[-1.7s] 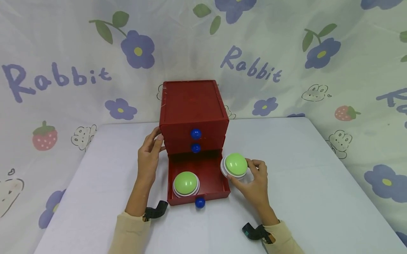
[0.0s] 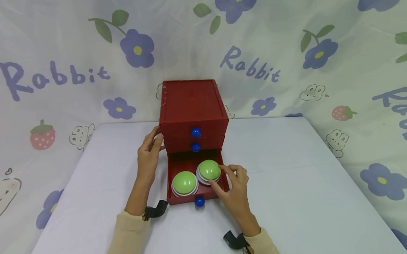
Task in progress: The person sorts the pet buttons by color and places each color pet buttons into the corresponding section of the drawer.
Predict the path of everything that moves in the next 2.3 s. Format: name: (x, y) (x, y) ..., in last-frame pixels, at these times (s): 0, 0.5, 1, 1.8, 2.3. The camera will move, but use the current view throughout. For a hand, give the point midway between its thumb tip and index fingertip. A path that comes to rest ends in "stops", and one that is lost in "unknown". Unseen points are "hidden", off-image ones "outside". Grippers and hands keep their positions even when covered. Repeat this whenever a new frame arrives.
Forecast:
red drawer with blue knob: (198, 179) (198, 179) (197, 174) (197, 167) (196, 163)
right hand: (207, 177) (193, 207) (191, 202) (191, 190) (191, 182)

